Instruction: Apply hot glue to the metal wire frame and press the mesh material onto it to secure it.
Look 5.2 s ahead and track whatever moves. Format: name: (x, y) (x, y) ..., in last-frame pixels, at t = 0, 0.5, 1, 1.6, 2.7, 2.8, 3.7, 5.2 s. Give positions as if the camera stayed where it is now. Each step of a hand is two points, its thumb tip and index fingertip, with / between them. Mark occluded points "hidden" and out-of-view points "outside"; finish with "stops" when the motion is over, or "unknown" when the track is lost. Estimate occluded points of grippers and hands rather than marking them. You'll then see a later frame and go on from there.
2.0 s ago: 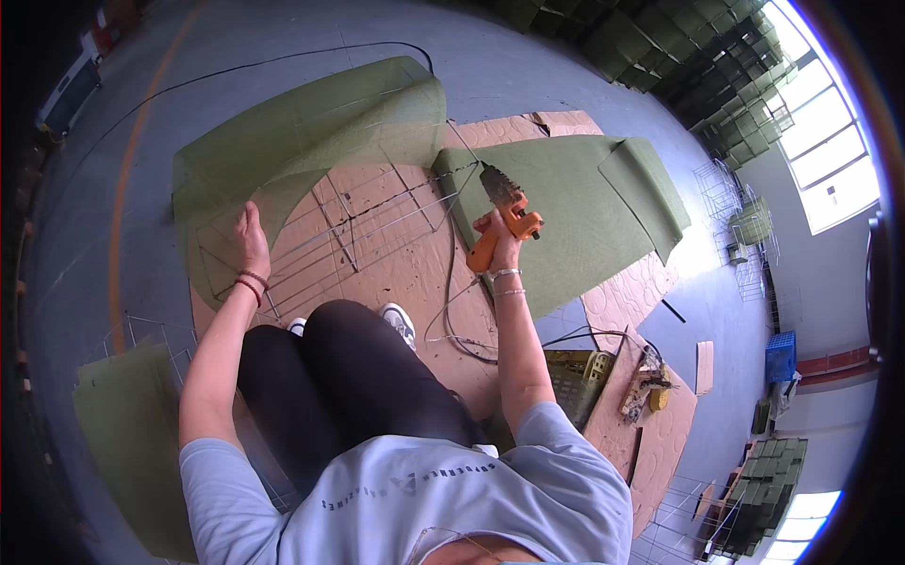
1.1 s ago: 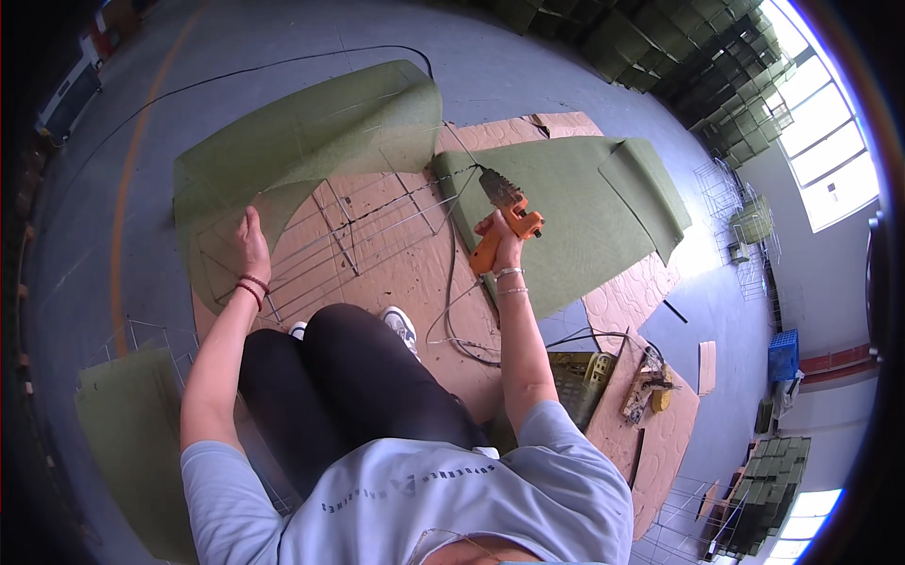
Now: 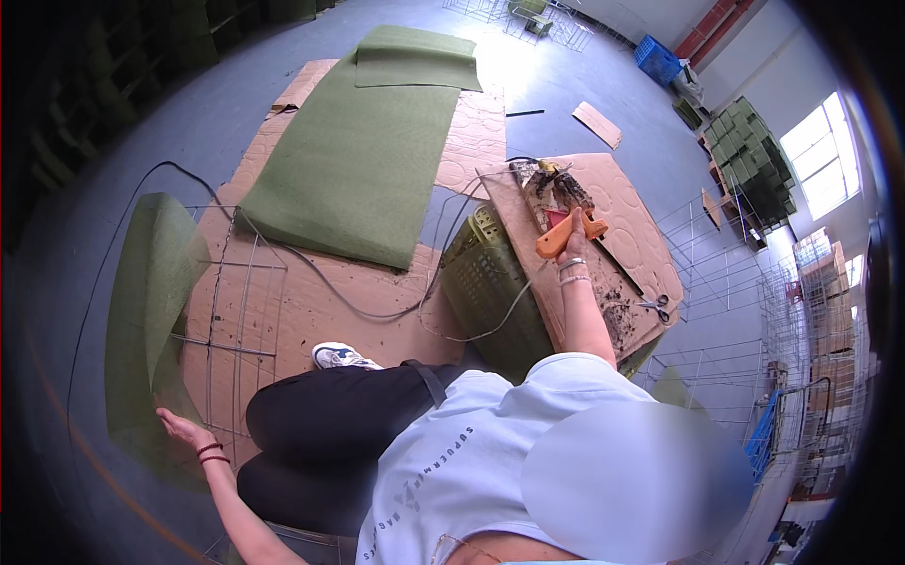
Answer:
orange hot glue gun: (577, 216) (549, 216) (509, 226) stops
left hand: (156, 409)/(157, 406) (157, 411)/(158, 407) (162, 409)/(164, 405) (172, 391)/(170, 381) (202, 385)/(196, 379) (202, 385)/(196, 379) (210, 392)/(207, 382) (215, 393)/(212, 384)
right hand: (579, 209)/(573, 211) (541, 203)/(552, 219) (185, 368)/(189, 392) (189, 207)/(194, 207) (244, 193)/(248, 197) (244, 192)/(247, 196) (249, 194)/(251, 197) (251, 198)/(253, 201)

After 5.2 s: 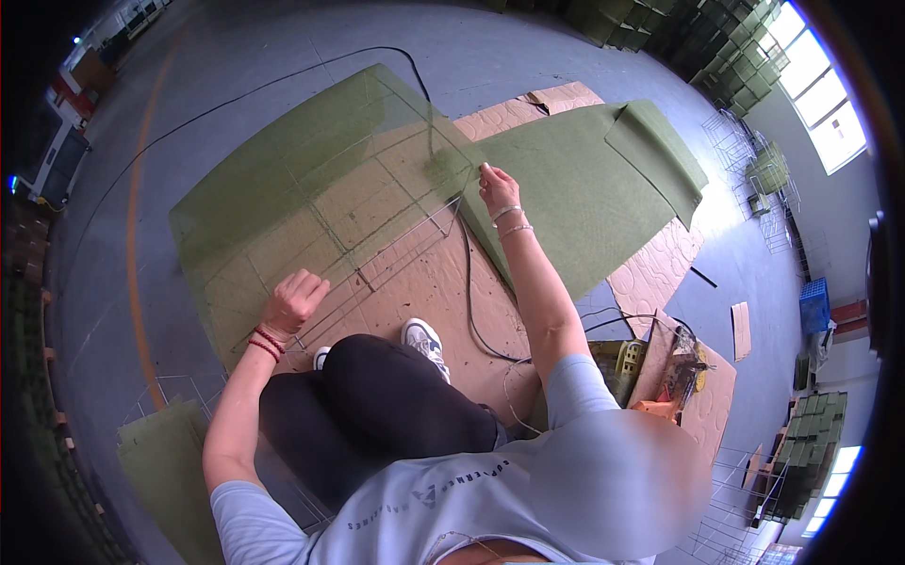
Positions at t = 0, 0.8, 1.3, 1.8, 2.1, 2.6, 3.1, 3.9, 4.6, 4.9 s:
left hand: (318, 294)/(323, 286) (331, 298)/(322, 289) (321, 284)/(302, 245) (323, 284)/(306, 247) unknown
right hand: (483, 165)/(482, 169) (449, 195)/(454, 166) (375, 255)/(379, 200) (362, 269)/(362, 212) (400, 211)/(416, 162) (427, 193)/(437, 150) (411, 218)/(423, 172) (479, 187)/(503, 158) (649, 387)/(650, 405) (664, 388)/(657, 395)

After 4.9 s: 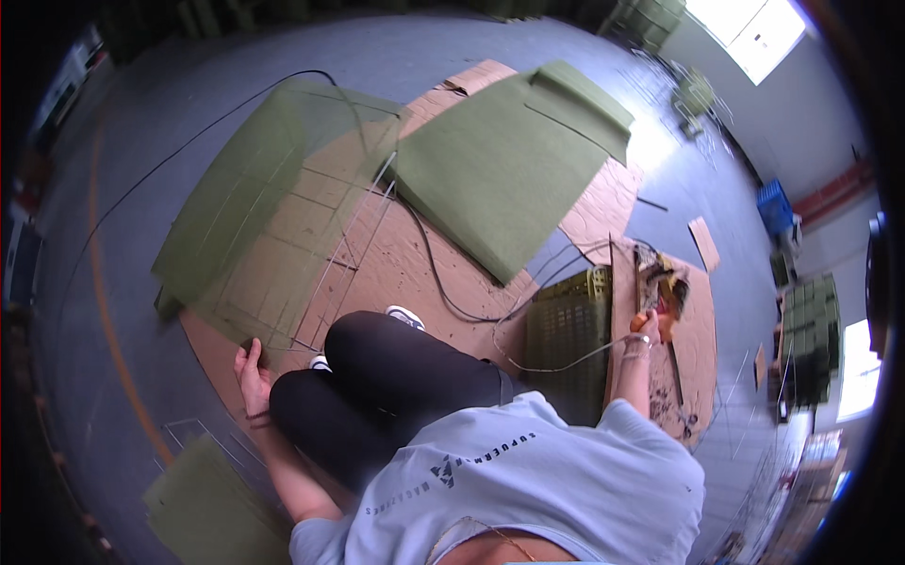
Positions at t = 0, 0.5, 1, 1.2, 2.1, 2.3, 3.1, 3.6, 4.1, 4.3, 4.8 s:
orange hot glue gun: (653, 314) (409, 212) (401, 158) (413, 135) (400, 97) (334, 291) (325, 384) (317, 384) stops
green mesh sheet: (280, 212) (279, 210) (281, 204) (284, 201) (269, 216) (269, 213) (262, 218) stops
left hand: (253, 342)/(252, 336) (260, 340)/(258, 339) (261, 347)/(259, 345) (263, 344)/(261, 344) (273, 359)/(251, 328) (268, 354)/(263, 326) (258, 321)/(258, 325) (255, 320)/(256, 330) stops
right hand: (646, 305)/(642, 313) (419, 245)/(430, 235) (413, 197)/(428, 193) (427, 171)/(447, 164) (422, 89)/(416, 78) (389, 242)/(383, 227) (358, 359)/(348, 350) (354, 358)/(346, 350) (354, 353)/(348, 347) (354, 351)/(349, 345) (357, 344)/(353, 337)

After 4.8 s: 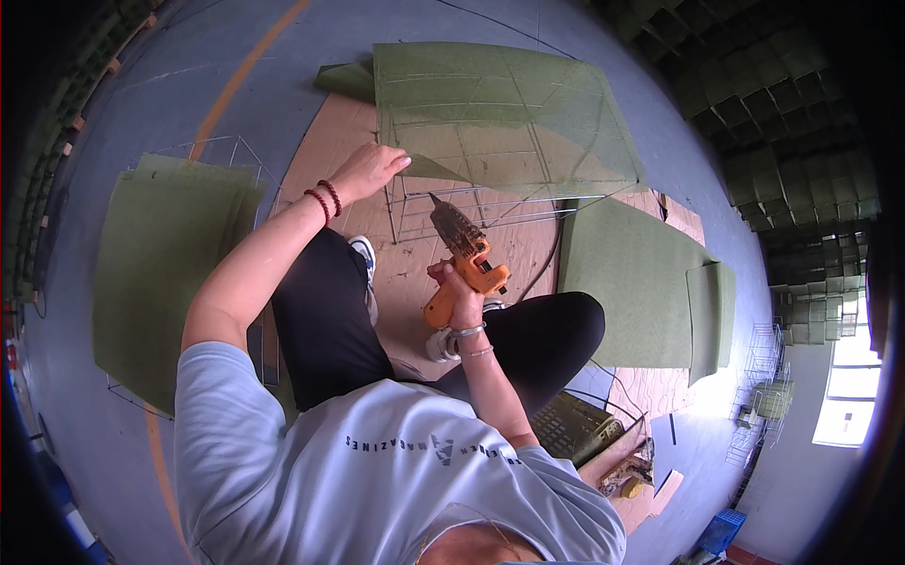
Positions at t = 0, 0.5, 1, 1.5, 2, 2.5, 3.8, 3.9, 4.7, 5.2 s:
orange hot glue gun: (465, 257) (475, 257) (487, 254) (496, 252) (504, 251) (510, 251) (525, 249) (521, 249) (514, 249) (528, 249)
left hand: (408, 158)/(391, 167) (408, 157)/(390, 165) (406, 152)/(389, 162) (404, 149)/(385, 160) (402, 145)/(382, 158) (400, 143)/(386, 153) (399, 138)/(381, 151) stops
right hand: (447, 268)/(449, 260) (456, 266)/(457, 260) (467, 262)/(467, 257) (477, 258)/(478, 254) (484, 256)/(484, 251) (491, 254)/(489, 252) (506, 246)/(504, 245) (504, 246)/(502, 245) (494, 247)/(495, 245) (509, 244)/(506, 243)

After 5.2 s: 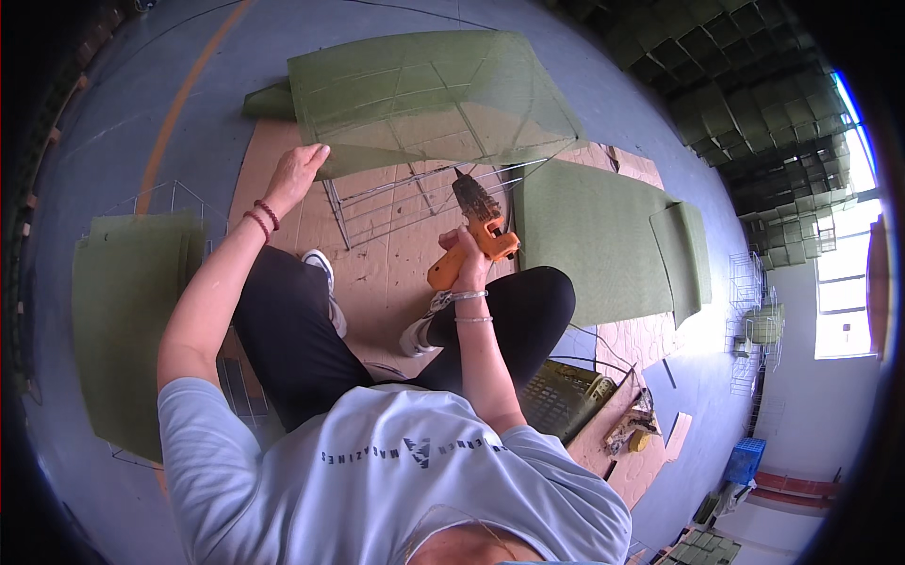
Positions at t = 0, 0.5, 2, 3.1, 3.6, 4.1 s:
orange hot glue gun: (482, 230) (489, 226) (487, 220) (479, 221) (439, 235) (427, 240)
right hand: (462, 229)/(459, 228) (470, 223)/(465, 224) (469, 220)/(466, 219) (460, 224)/(458, 223) (419, 245)/(419, 242) (408, 250)/(408, 248)

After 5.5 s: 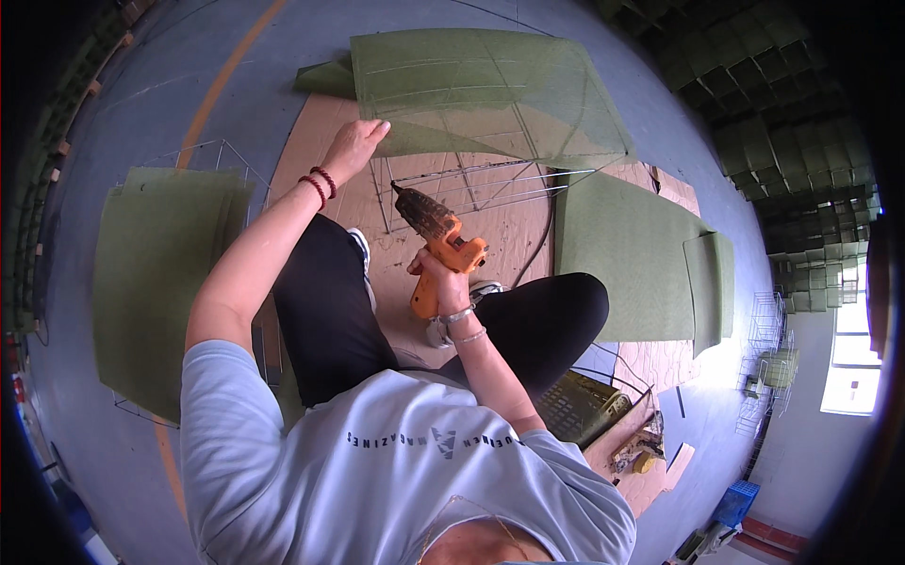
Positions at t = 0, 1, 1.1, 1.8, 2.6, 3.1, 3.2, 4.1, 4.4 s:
orange hot glue gun: (441, 239) (473, 240) (476, 240) (577, 237) (665, 268) (568, 241) (552, 240) (520, 240) (512, 240)
left hand: (388, 123)/(375, 139) (386, 124)/(371, 140) (385, 124)/(371, 140) (387, 127)/(373, 140) (366, 181)/(386, 172) (373, 191)/(377, 188) (372, 189)/(377, 186) (367, 190)/(371, 186) (369, 189)/(366, 189)
right hand: (424, 253)/(424, 249) (451, 246)/(450, 244) (453, 247)/(453, 244) (564, 236)/(556, 235) (671, 271)/(659, 246) (574, 247)/(561, 229) (559, 247)/(542, 234) (526, 248)/(507, 241) (517, 247)/(498, 241)

